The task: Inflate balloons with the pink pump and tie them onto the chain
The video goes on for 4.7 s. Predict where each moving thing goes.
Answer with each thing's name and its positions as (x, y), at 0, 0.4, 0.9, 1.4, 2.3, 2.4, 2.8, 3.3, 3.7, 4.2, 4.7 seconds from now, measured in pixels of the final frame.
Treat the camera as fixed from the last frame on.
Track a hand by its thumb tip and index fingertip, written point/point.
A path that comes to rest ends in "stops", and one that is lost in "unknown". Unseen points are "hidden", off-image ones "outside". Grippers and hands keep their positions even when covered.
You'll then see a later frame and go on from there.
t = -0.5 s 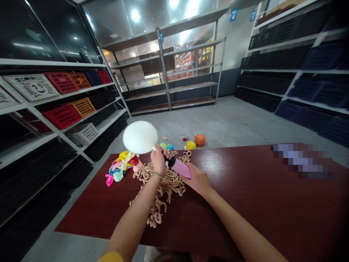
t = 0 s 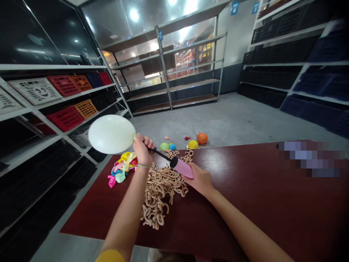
white balloon: (112, 134) (128, 160) (125, 149) (121, 153) (128, 152) (116, 158) (114, 157) (126, 150) (98, 149) (134, 148) (102, 138)
left hand: (141, 132)/(143, 140) (150, 149)/(152, 156) (145, 144)/(146, 151) (146, 151)/(147, 158) (151, 150)/(154, 157) (142, 151)/(143, 158) (136, 146)/(138, 152) (151, 147)/(155, 155) (128, 141)/(133, 148) (160, 144)/(165, 154) (134, 133)/(138, 141)

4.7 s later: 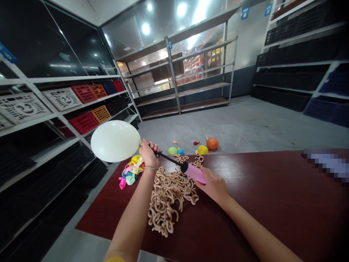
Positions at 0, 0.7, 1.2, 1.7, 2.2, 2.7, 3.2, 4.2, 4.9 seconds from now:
white balloon: (116, 141) (119, 146) (150, 144) (117, 143) (152, 143) (119, 147) (150, 141) (133, 142) (171, 149)
pink hand pump: (193, 172) (188, 176) (192, 172) (189, 175) (194, 174) (192, 173) (197, 170) (186, 177) (179, 177)
left hand: (145, 137)/(148, 145) (145, 144)/(147, 152) (167, 148)/(171, 157) (142, 143)/(143, 149) (170, 149)/(173, 158) (144, 145)/(147, 152) (171, 147)/(176, 154) (152, 155)/(155, 164) (177, 172)/(170, 177)

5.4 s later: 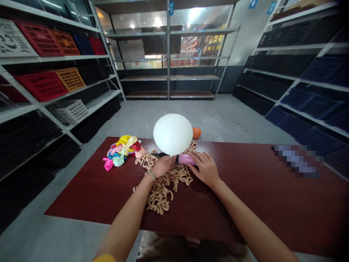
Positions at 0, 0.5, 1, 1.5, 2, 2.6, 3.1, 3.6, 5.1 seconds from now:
white balloon: (173, 134) (175, 136) (175, 136) (186, 135) (195, 131) (184, 134) (183, 136) (184, 136) (177, 135)
tan chain link: hidden hidden hidden hidden hidden hidden (197, 180) (191, 158) (168, 145)
right hand: (191, 164)/(189, 156) (180, 158)/(166, 156) (180, 152)/(168, 152) (176, 150)/(168, 152) (183, 147)/(171, 148) (185, 170)/(180, 170) (196, 177)/(195, 179) (196, 145)/(195, 148) (178, 146)/(172, 149)

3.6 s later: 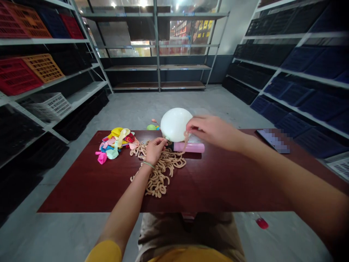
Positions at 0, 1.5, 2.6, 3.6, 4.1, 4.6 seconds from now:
white balloon: (177, 124) (170, 123) (167, 124) (166, 124) (170, 125) (165, 124)
tan chain link: (185, 143) (162, 133) (164, 139) stops
left hand: (168, 140)/(167, 143) (158, 135)/(159, 138) (159, 136)/(159, 139) (169, 144)/(169, 145) (166, 139)/(168, 147) (167, 137)/(167, 142)
right hand: (190, 130)/(188, 133) (172, 134)/(167, 137) (170, 144)/(171, 149) (168, 135)/(172, 140) (171, 132)/(170, 135) (178, 141)/(175, 142)

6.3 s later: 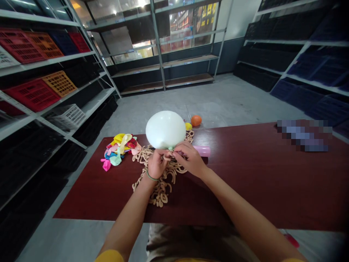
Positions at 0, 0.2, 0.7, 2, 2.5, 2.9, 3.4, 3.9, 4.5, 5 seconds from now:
white balloon: (166, 130) (162, 128) (165, 129) (182, 113) (179, 124) (177, 131) hidden hidden hidden hidden
pink hand pump: (191, 151) (191, 151) (191, 151) (191, 151) (180, 150) (180, 150) (174, 150) (190, 145) (191, 148) (190, 150)
peach balloon: (136, 149) (136, 149) (136, 149) (136, 149) (136, 149) (136, 149) (133, 152) (150, 138) (150, 139) (152, 141)
tan chain link: (168, 154) (168, 155) (171, 154) (177, 115) hidden hidden hidden hidden hidden hidden
left hand: (169, 154)/(166, 152) (170, 156)/(168, 153) (172, 155)/(173, 153) (183, 132)/(176, 118) (158, 137)/(159, 135) (134, 153)/(134, 148) (137, 154)/(136, 155) (137, 135)/(144, 137) (144, 138)/(150, 137) (151, 139)/(151, 135)
right hand: (174, 153)/(174, 155) (174, 154)/(172, 153) (174, 154)/(176, 155) (196, 137)/(195, 131) (183, 153)/(182, 145) (182, 154)/(178, 145) (176, 155)/(174, 144) (191, 151)/(190, 139) (193, 154)/(192, 141) (192, 156)/(190, 143)

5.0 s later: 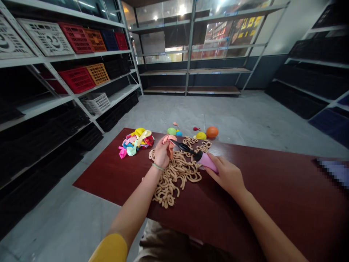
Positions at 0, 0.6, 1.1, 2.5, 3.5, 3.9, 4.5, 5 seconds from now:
peach balloon: (170, 141) (164, 143) (152, 138) (171, 143) (170, 119) (136, 112) (145, 116) (169, 118)
left hand: (170, 139)/(170, 136) (165, 138)/(169, 141) (163, 138)/(162, 138) (177, 143)/(182, 141) (187, 131)/(187, 137) (158, 120)/(158, 125) (166, 126)/(166, 132) (186, 133)/(187, 140)
right hand: (207, 167)/(208, 153) (208, 167)/(209, 153) (205, 168)/(206, 155) (200, 169)/(202, 154) (205, 166)/(207, 156) (202, 168)/(203, 158) (202, 169)/(202, 158) (206, 167)/(208, 157)

